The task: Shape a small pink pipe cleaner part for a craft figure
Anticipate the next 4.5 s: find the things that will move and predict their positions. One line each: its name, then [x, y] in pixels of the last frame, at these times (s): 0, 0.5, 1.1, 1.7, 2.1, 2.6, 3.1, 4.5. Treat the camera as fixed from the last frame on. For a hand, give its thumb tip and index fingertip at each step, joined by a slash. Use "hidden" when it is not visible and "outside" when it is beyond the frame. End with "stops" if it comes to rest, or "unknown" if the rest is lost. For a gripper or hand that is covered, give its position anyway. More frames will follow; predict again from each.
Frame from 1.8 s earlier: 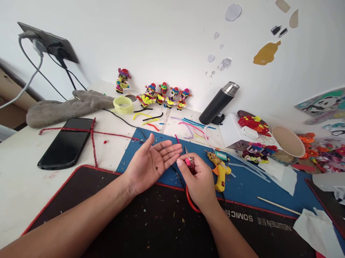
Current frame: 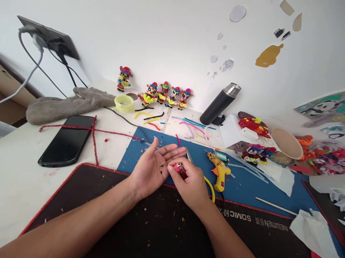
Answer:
pink lighter: [180, 169] [172, 176] [173, 174] stops
right hand: [170, 167]/[168, 167] [163, 175]/[159, 170] [165, 173]/[162, 171] [168, 171]/[166, 170] [166, 172]/[164, 172] [166, 174]/[161, 171] [167, 174]/[162, 172] [168, 173]/[164, 171]

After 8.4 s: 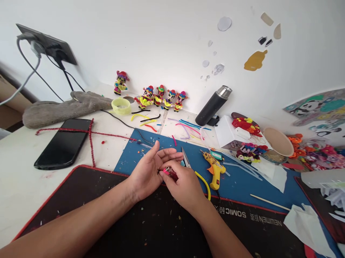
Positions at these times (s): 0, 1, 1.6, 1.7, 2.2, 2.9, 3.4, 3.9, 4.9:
pink lighter: [170, 172] [173, 170] [171, 171] [171, 172] [168, 173] [173, 171] [171, 174] [168, 176] [191, 164]
left hand: [160, 142]/[176, 151] [159, 141]/[174, 149] [159, 141]/[174, 150] [159, 141]/[174, 150] [160, 142]/[175, 152] [159, 140]/[174, 148] [158, 140]/[172, 148] [159, 141]/[173, 150] [177, 150]/[177, 159]
right hand: [163, 174]/[161, 171] [166, 169]/[163, 168] [163, 172]/[161, 169] [163, 173]/[161, 169] [163, 174]/[160, 172] [165, 170]/[163, 170] [162, 174]/[160, 174] [160, 176]/[158, 175] [175, 160]/[174, 161]

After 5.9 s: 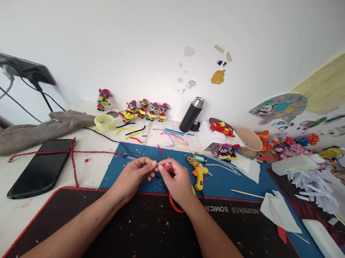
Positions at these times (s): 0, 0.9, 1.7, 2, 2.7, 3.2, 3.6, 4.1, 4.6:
pink lighter: [169, 168] [180, 159] [173, 155] [179, 155] stops
tiny dark pipe cleaner piece: [157, 165] [149, 163] [146, 161] [147, 161] [149, 165] [150, 168] hidden hidden hidden
light blue and red craft figure body: [165, 170] [165, 170] [165, 170] [165, 170] [165, 170] [164, 168] [162, 174] [161, 178] [179, 175]
red-handled scissors: [171, 193] [171, 193] [171, 193] [170, 182] [183, 184] stops
left hand: [160, 162]/[156, 169] [149, 150]/[150, 158] [145, 146]/[146, 155] [145, 147]/[146, 157] [157, 168]/[153, 172] [151, 171]/[145, 176] [152, 167]/[150, 172] [151, 162]/[149, 166] [166, 175]/[163, 181]
right hand: [160, 166]/[158, 167] [173, 160]/[174, 162] [171, 164]/[171, 162] [173, 189]/[174, 192] [182, 185]/[182, 185] [162, 175]/[164, 160] [157, 182]/[162, 170] [155, 183]/[161, 172] [177, 177]/[178, 172]

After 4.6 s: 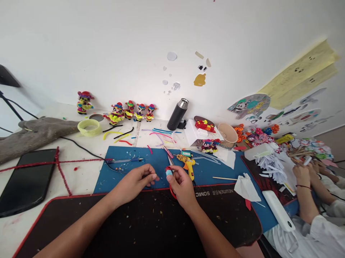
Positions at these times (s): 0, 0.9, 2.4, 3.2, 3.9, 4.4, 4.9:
light blue and red craft figure body: [169, 172] [175, 177] [177, 177] [177, 177] [177, 179] [174, 179] [174, 180]
left hand: [158, 173]/[155, 179] [156, 154]/[151, 159] [140, 154]/[140, 160] [165, 169]/[164, 173] [156, 163]/[156, 166] [162, 164]/[161, 168] [156, 167]/[156, 170]
right hand: [167, 174]/[168, 169] [171, 179]/[170, 173] [175, 177]/[170, 173] [173, 178]/[169, 173] [173, 178]/[169, 174] [171, 179]/[168, 174] [170, 180]/[168, 175]

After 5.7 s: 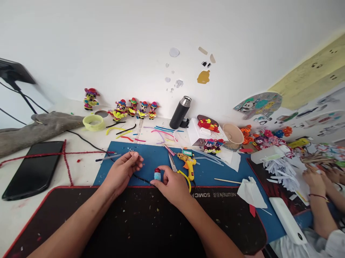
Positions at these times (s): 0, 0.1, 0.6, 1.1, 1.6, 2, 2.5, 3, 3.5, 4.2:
light blue and red craft figure body: [157, 175] [156, 171] [150, 168] stops
left hand: [142, 152]/[141, 157] [140, 153]/[139, 158] [142, 153]/[140, 161] [145, 155]/[143, 164] [150, 159]/[146, 169] [150, 160]/[147, 170] [150, 161]/[146, 171] [152, 161]/[148, 170] [150, 160]/[147, 168] [142, 158]/[148, 157]
right hand: [152, 181]/[156, 169] [150, 177]/[155, 166] [146, 176]/[153, 160] [155, 170]/[155, 170] [150, 167]/[149, 165] [150, 166]/[149, 167] [152, 167]/[150, 168] [152, 167]/[151, 169] [154, 166]/[154, 170] [156, 169]/[156, 172]

